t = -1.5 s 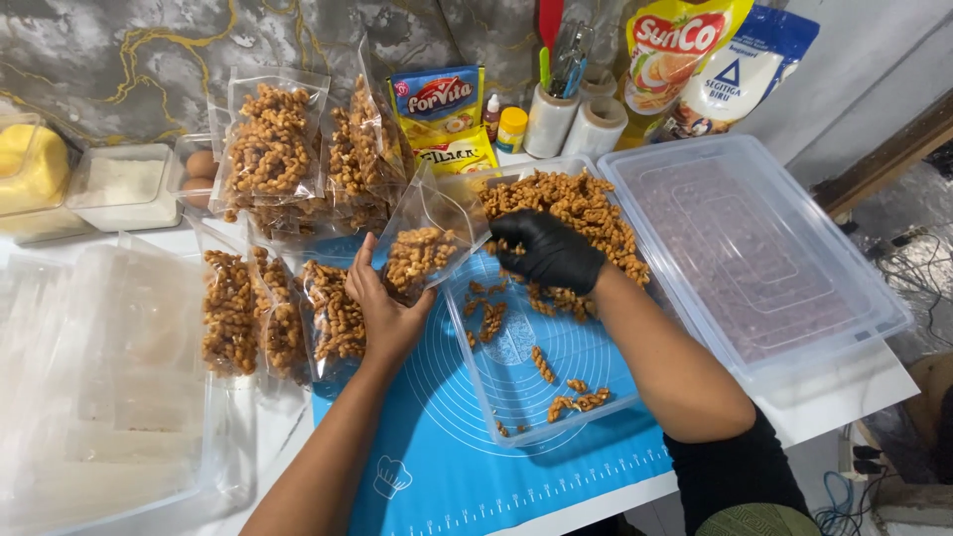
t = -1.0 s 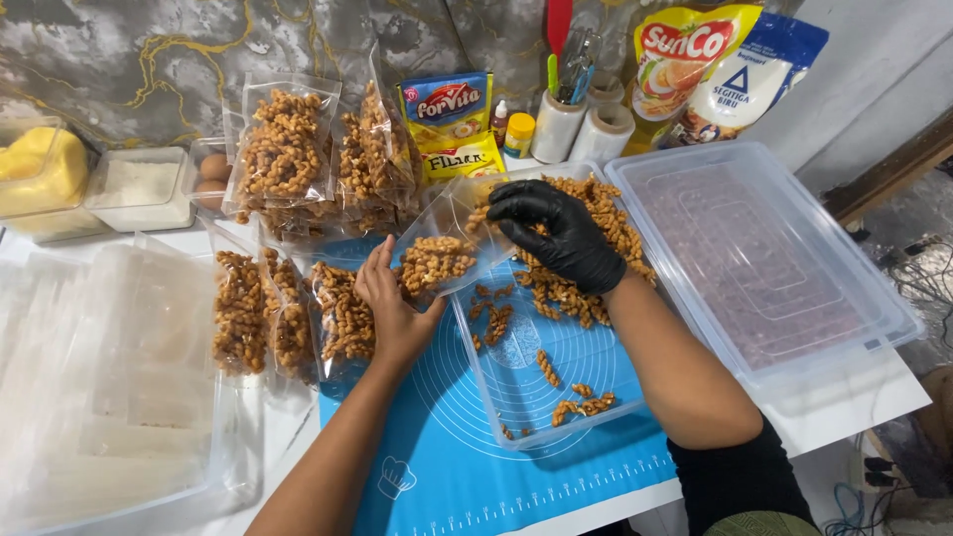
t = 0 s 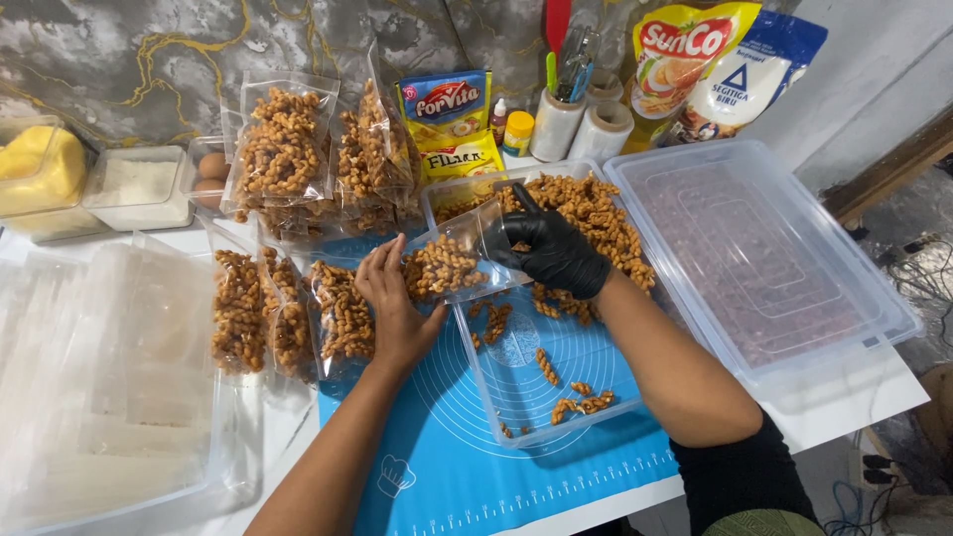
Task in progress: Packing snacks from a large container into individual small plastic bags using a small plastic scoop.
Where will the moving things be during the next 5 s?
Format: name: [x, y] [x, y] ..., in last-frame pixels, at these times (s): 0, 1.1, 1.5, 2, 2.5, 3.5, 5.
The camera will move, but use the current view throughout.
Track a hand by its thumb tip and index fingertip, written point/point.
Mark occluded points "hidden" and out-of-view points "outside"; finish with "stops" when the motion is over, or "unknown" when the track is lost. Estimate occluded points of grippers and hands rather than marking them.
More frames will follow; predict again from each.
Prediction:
small clear zip bag of spiral snacks: [456, 259] [429, 243] [432, 243] [456, 253] [459, 260] [455, 259] [450, 252]
handful of golden spiral snacks: [494, 319] [490, 314] [547, 216] [489, 228] hidden hidden hidden
left hand: [440, 297]/[402, 236] [435, 286]/[379, 238] [433, 288]/[382, 240] [441, 295]/[396, 237] stops
right hand: [478, 251]/[486, 250] [497, 320]/[483, 300] [512, 221]/[511, 197] [497, 227]/[491, 212] [495, 246]/[497, 235] [491, 261]/[501, 252] [489, 236]/[485, 196]

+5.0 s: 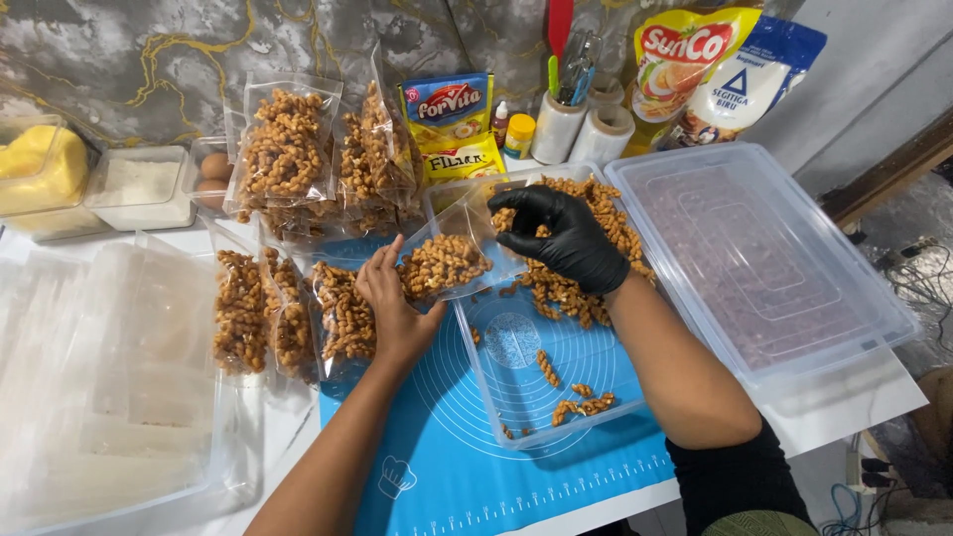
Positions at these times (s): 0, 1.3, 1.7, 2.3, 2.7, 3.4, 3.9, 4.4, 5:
small clear zip bag of spiral snacks: [453, 253] [456, 252] [455, 253] [455, 252] [454, 254] [456, 254] [449, 251] [430, 248] [409, 265]
left hand: [440, 297]/[401, 238] [444, 300]/[404, 241] [442, 299]/[405, 240] [443, 296]/[404, 239] [443, 298]/[404, 240] [442, 296]/[406, 240] [440, 292]/[399, 239] [463, 293]/[385, 242] [420, 260]/[391, 227]
right hand: [493, 237]/[489, 197] [527, 227]/[484, 221] [528, 220]/[480, 213] [530, 222]/[483, 217] [529, 221]/[484, 214] [502, 227]/[483, 191] [510, 232]/[477, 223] [418, 292]/[425, 185] [416, 220]/[394, 202]

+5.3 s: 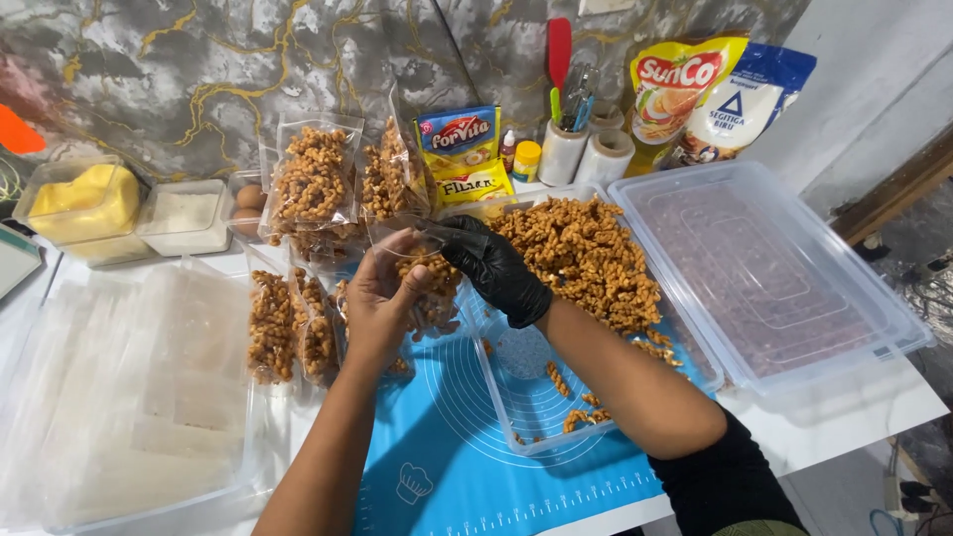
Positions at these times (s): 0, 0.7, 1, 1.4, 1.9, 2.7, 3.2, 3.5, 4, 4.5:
left hand: [431, 268]/[411, 230] [420, 262]/[412, 254] [420, 263]/[413, 257] [420, 263]/[413, 258] [425, 264]/[420, 258] [429, 264]/[424, 258] [439, 267]/[433, 260] [417, 261]/[417, 258] [409, 258]/[410, 254] [380, 247]/[387, 253]
right hand: [434, 240]/[424, 225] [444, 249]/[444, 245] [444, 261]/[446, 247] [444, 256]/[449, 240] [447, 255]/[452, 242] [440, 257]/[443, 248] [443, 256]/[446, 249] [443, 254]/[446, 247] [448, 252]/[451, 241] [458, 243]/[460, 229]

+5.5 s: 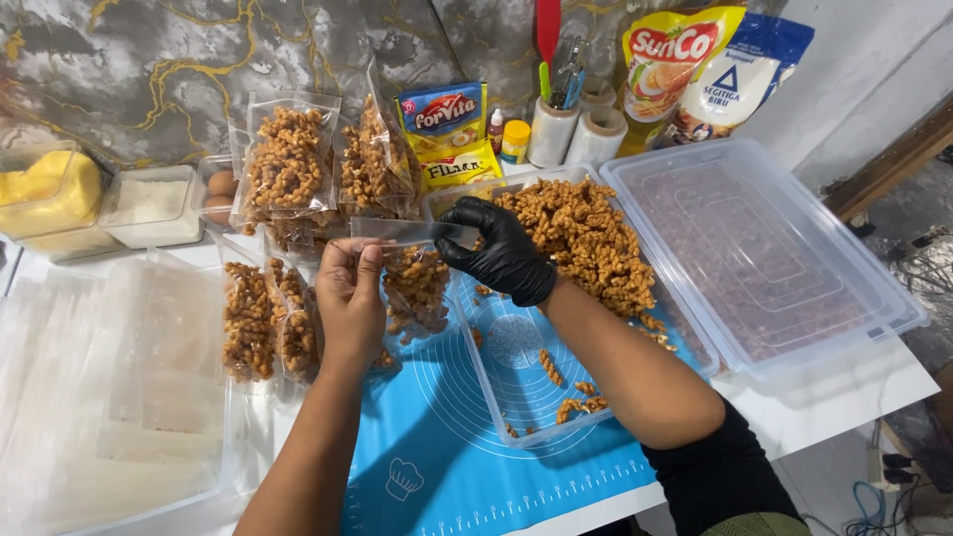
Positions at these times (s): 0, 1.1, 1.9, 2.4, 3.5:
left hand: [366, 243]/[375, 249] [397, 254]/[401, 253] [412, 259]/[413, 260] [416, 259]/[417, 260] [348, 240]/[355, 245]

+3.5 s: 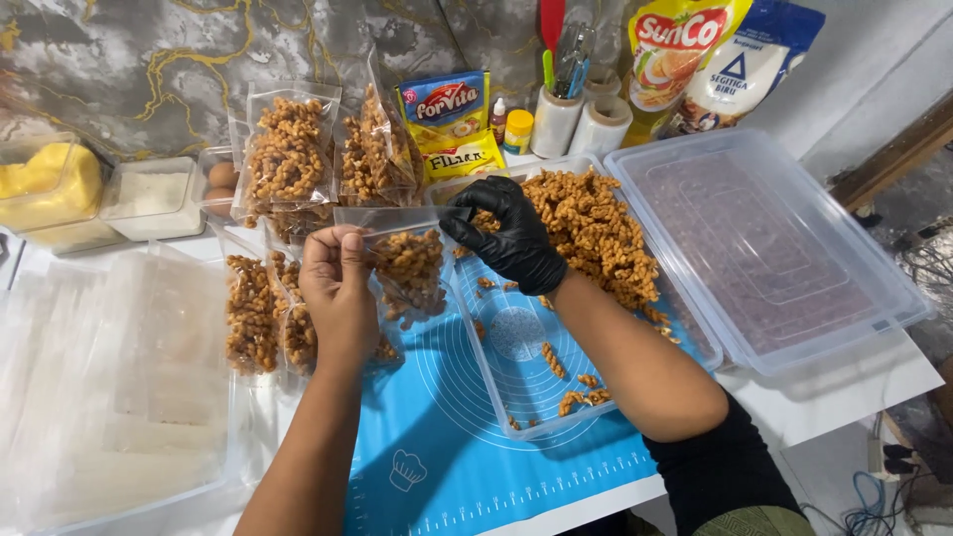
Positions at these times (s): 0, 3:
small clear zip bag of spiral snacks: [402, 265] [407, 296]
left hand: [349, 235]/[357, 240] [574, 434]/[587, 435]

